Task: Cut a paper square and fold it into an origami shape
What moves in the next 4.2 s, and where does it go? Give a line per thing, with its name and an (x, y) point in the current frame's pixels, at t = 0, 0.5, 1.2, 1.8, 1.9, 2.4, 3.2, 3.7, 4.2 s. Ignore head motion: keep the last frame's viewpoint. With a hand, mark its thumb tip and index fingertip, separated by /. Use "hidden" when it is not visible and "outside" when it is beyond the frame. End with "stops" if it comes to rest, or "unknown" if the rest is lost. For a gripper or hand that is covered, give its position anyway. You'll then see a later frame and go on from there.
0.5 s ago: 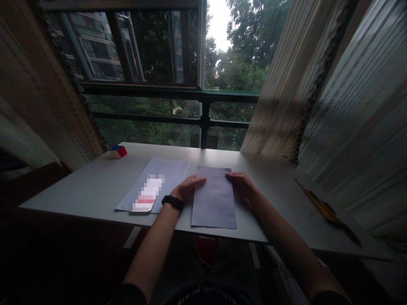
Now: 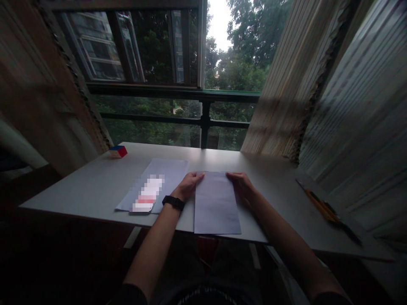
folded white paper sheet: (216, 202) (222, 199) (230, 201) (227, 217) (223, 214) (223, 216) (221, 202) (222, 195) (217, 218)
left hand: (206, 176)/(208, 174) (206, 177)/(206, 172) (203, 174)/(206, 175) (212, 184)/(210, 188) (211, 182)/(209, 185) (212, 186)/(210, 187) (206, 180)/(204, 181) (207, 177)/(206, 179) (213, 189)/(212, 194)
right hand: (226, 175)/(226, 178) (230, 167)/(229, 178) (228, 178)/(229, 182) (218, 190)/(219, 193) (219, 188)/(219, 192) (222, 190)/(221, 194) (246, 185)/(245, 188) (234, 177)/(233, 178) (223, 187)/(224, 187)

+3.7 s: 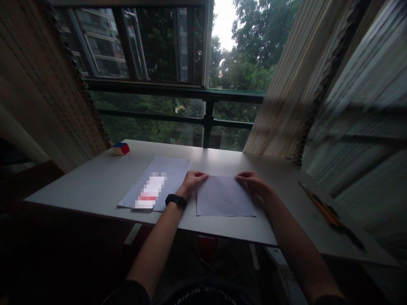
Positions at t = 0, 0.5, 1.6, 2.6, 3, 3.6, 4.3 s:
folded white paper sheet: (225, 195) (220, 217) (236, 203) (235, 193) (233, 191) (223, 206) (224, 215)
left hand: (210, 177)/(208, 178) (216, 189)/(215, 193) (214, 189)/(214, 191) (211, 176)/(210, 178) (208, 172)/(206, 173) (213, 182)/(211, 184) (216, 187)/(214, 189)
right hand: (237, 177)/(236, 178) (226, 186)/(226, 186) (243, 177)/(243, 177) (247, 173)/(247, 173) (245, 172)/(245, 173) (238, 186)/(237, 188) (228, 192)/(226, 194)

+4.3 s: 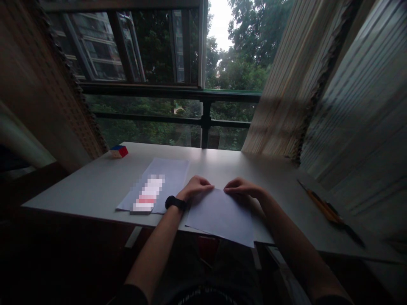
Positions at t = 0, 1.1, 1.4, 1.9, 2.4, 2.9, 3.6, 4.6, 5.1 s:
folded white paper sheet: (222, 215) (224, 208) (222, 202) (221, 198) (220, 196) (222, 185) (221, 190) (221, 197) (220, 193)
yellow utility knife: (322, 207) (322, 207) (322, 207) (322, 207) (322, 207) (322, 207) (321, 200) (300, 195) (302, 190)
left hand: (214, 188)/(212, 190) (211, 183)/(209, 184) (207, 179)/(207, 180) (206, 176)/(206, 174) (203, 173)/(203, 172) (201, 171)/(199, 169) (201, 175)/(203, 171) (204, 174)/(204, 170) (233, 223)/(232, 204)
right hand: (226, 192)/(224, 194) (242, 190)/(241, 192) (245, 185)/(244, 187) (233, 179)/(232, 181) (232, 178)/(238, 184) (243, 178)/(246, 183) (315, 194)/(326, 198) (297, 195)/(304, 201) (300, 194)/(307, 196)

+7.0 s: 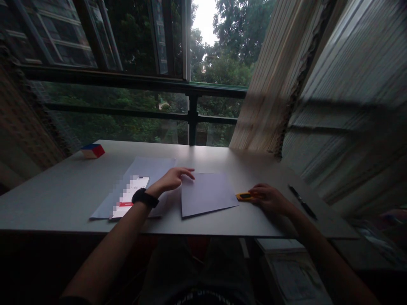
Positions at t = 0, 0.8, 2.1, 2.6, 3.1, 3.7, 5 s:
yellow utility knife: (247, 197) (254, 220) (249, 219) (247, 203) (247, 202) (247, 202) (253, 207)
left hand: (179, 181)/(194, 180) (238, 207)/(243, 195) (237, 200)/(239, 190) (231, 190)/(230, 180) (234, 192)/(232, 181) unknown
right hand: (252, 199)/(248, 194) (263, 226)/(258, 217) (251, 223)/(246, 214) (246, 205)/(242, 198) (244, 204)/(240, 198) (244, 206)/(240, 200) (250, 210)/(246, 204)

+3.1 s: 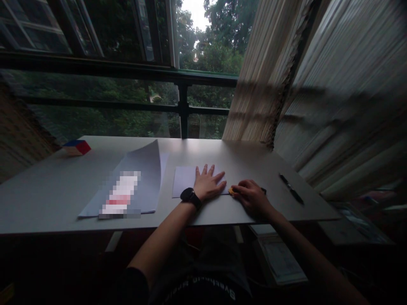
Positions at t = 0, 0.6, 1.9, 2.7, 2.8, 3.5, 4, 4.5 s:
yellow utility knife: (238, 191) (238, 192) (244, 196) (237, 195) (237, 195) (239, 198) (234, 199) (233, 199)
right hand: (235, 194)/(232, 188) (236, 196)/(231, 191) (241, 200)/(238, 194) (233, 198)/(230, 192) (232, 198)/(230, 192) (236, 202)/(234, 198) (230, 200)/(228, 198) (229, 201)/(227, 197)

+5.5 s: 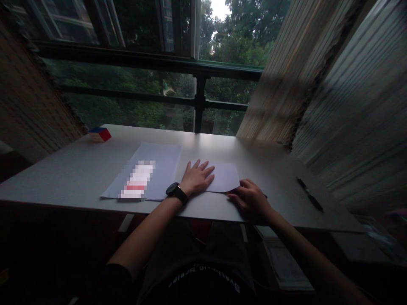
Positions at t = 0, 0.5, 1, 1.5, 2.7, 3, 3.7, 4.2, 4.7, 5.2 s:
yellow utility knife: (238, 194) (238, 198) (238, 195) (239, 190) (238, 195) (242, 190) (233, 192) (228, 193) (233, 196) (228, 196)
right hand: (232, 196)/(230, 194) (234, 199)/(234, 199) (236, 198)/(235, 196) (237, 193)/(236, 193) (234, 196)/(230, 195) (239, 194)/(234, 191) (228, 196)/(224, 194) (223, 196)/(217, 195) (230, 198)/(225, 195) (223, 198)/(219, 197)

